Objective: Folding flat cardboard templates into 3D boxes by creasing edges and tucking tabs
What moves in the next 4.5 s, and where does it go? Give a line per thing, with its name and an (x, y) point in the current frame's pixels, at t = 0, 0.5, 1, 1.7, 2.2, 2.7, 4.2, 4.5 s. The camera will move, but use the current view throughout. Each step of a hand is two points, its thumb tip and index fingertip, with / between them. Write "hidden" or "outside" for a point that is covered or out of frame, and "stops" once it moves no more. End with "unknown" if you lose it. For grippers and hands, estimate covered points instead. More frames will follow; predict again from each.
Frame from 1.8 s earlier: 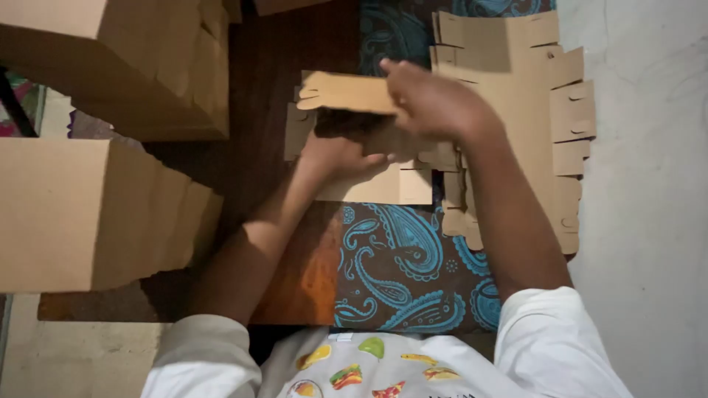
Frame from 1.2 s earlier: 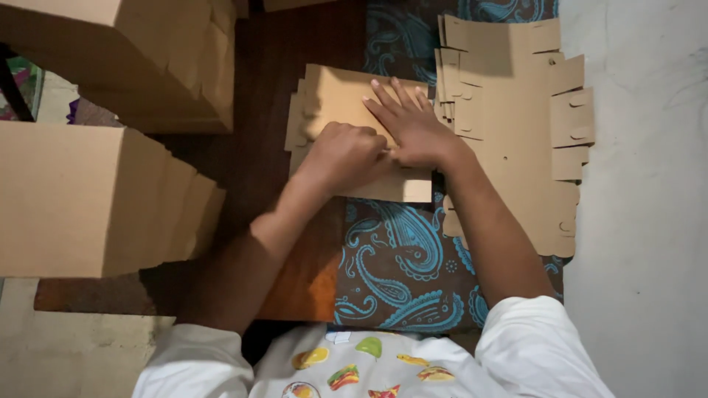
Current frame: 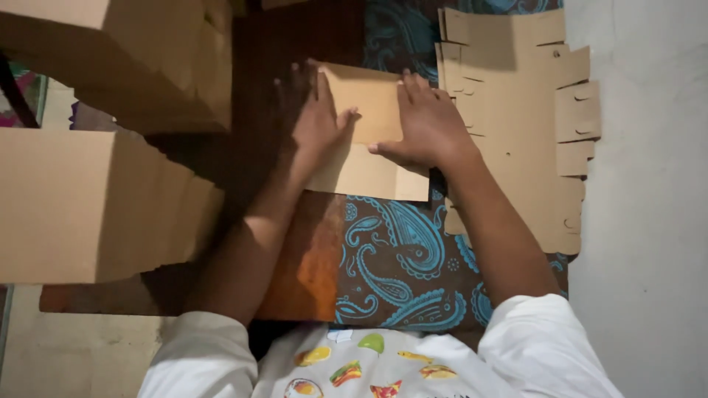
brown cardboard box template: (365, 133) (356, 126) (364, 118) (364, 127) (366, 137) (368, 135) (372, 96) (374, 89)
left hand: (359, 107)/(319, 64) (390, 180)/(389, 167) (399, 167)/(401, 110) (396, 226)/(410, 247) (369, 136)/(366, 93) (346, 115)/(339, 77) (346, 84)/(306, 35) (324, 86)/(317, 70)
right hand: (370, 149)/(399, 80) (390, 109)/(383, 80) (403, 104)/(400, 64) (394, 170)/(386, 148) (363, 136)/(365, 103) (386, 177)/(396, 95) (447, 64)/(443, 18) (381, 157)/(370, 131)

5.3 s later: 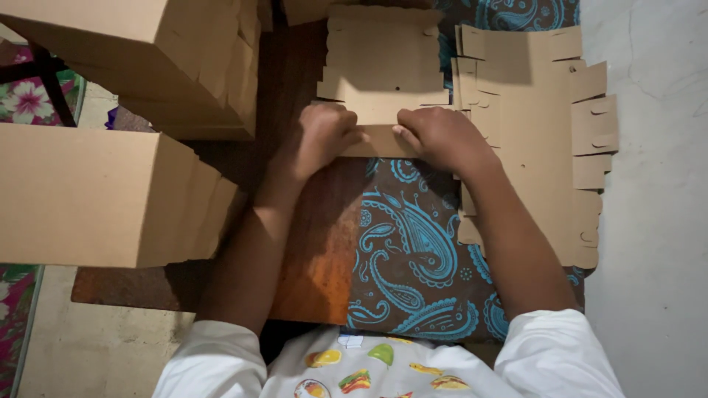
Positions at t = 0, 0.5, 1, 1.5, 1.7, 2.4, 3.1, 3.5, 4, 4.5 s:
brown cardboard box template: (383, 88) (382, 90) (382, 90) (390, 96) (387, 143) (391, 166) stops
left hand: (367, 133)/(347, 132) (365, 126)/(345, 114) (370, 130)/(348, 119) (367, 180)/(358, 168) (382, 169)/(372, 159) (391, 127)/(416, 91) (408, 130)/(409, 127) (408, 131)/(410, 129) (426, 126)/(427, 94) (407, 131)/(435, 87)
right hand: (402, 131)/(397, 127) (394, 125)/(415, 118) (393, 133)/(414, 121) (420, 182)/(418, 166) (409, 243)/(411, 235) (435, 97)/(439, 73) (440, 91)/(434, 78) (438, 93)/(432, 76) (430, 93)/(435, 100) (464, 91)/(452, 84)

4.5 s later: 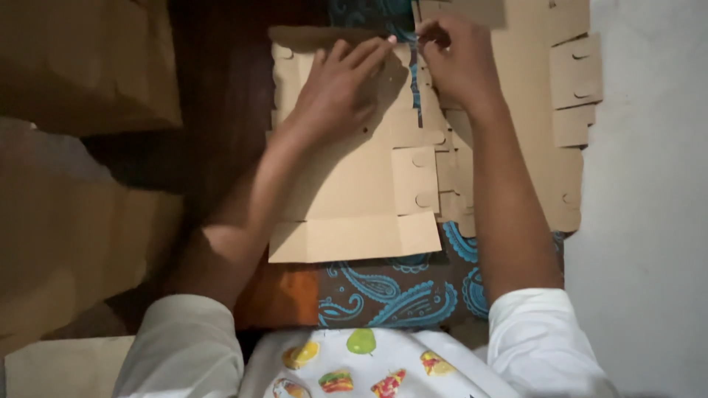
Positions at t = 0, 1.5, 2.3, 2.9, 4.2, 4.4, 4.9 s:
left hand: (365, 98)/(393, 39) (378, 97)/(394, 41) (342, 52)/(347, 34) (290, 47)/(283, 39) (292, 42)/(302, 36) (294, 41)/(300, 36) (286, 43)/(277, 29)
right hand: (428, 42)/(413, 34) (399, 45)/(399, 38) (391, 45)/(392, 44) (337, 102)/(337, 96) (309, 79)/(294, 36) stops

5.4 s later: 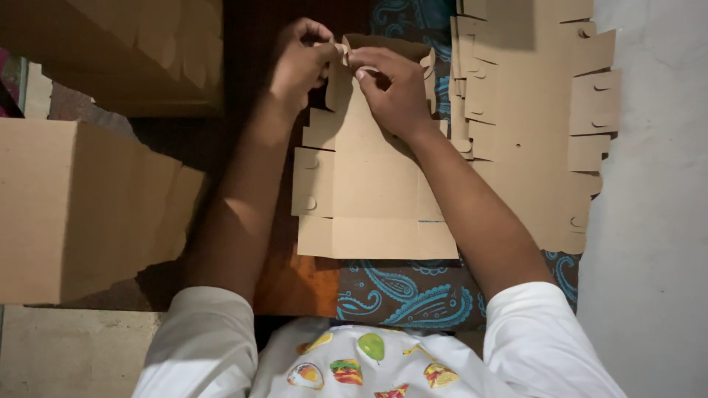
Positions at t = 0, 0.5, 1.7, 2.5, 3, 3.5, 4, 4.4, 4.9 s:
brown cardboard box template: (375, 149) (375, 149) (374, 148) (374, 148) (374, 147) (370, 137) (371, 122) (374, 120) (377, 125)
left hand: (341, 48)/(329, 40) (339, 46)/(331, 44) (341, 45)/(341, 49) (345, 40)/(339, 44) (334, 47)/(331, 51) (391, 99)/(402, 80) (414, 194)/(407, 161) (401, 160)/(411, 114) (408, 162)/(431, 128)
right hand: (359, 72)/(348, 61) (355, 74)/(347, 48) (355, 79)/(344, 46) (356, 80)/(346, 45) (355, 92)/(348, 44) (486, 44)/(483, 27) (437, 96)/(428, 80) (435, 127)/(435, 117) (442, 133)/(440, 116)

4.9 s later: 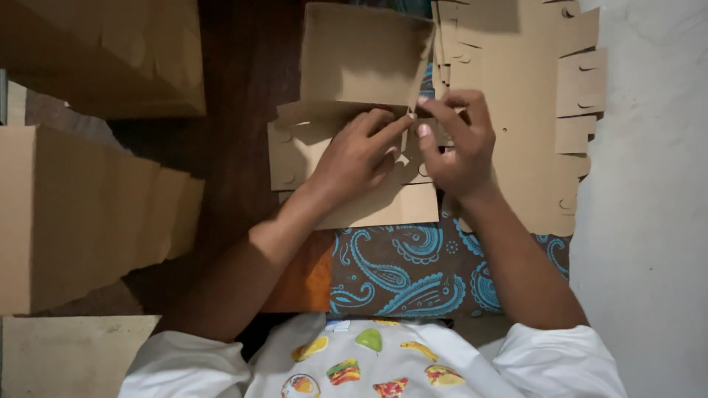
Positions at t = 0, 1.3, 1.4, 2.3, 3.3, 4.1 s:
left hand: (394, 152)/(414, 117) (391, 151)/(415, 115) (393, 151)/(415, 116) (404, 166)/(419, 134) (404, 142)/(403, 79) (402, 142)/(404, 83)
right hand: (426, 121)/(422, 104) (424, 135)/(430, 105) (424, 128)/(429, 101) (420, 116)/(432, 98) (422, 126)/(411, 68) (419, 138)/(427, 57)

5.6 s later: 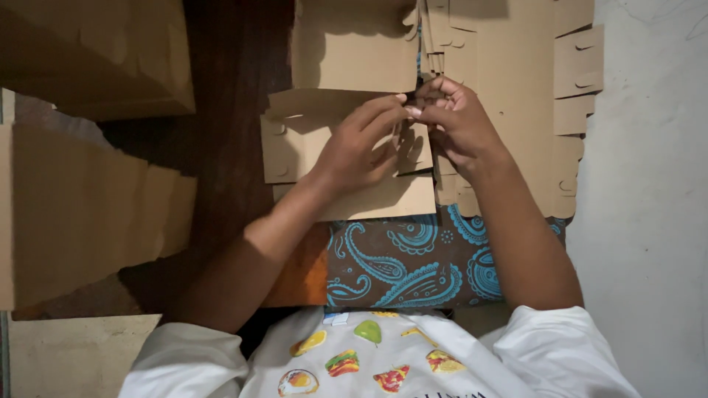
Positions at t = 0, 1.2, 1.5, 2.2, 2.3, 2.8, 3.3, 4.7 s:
left hand: (396, 143)/(412, 112) (402, 128)/(406, 113) (401, 130)/(409, 117) (399, 128)/(405, 115) (401, 129)/(407, 118) (401, 127)/(409, 117) (402, 128)/(406, 115) (378, 146)/(376, 138)

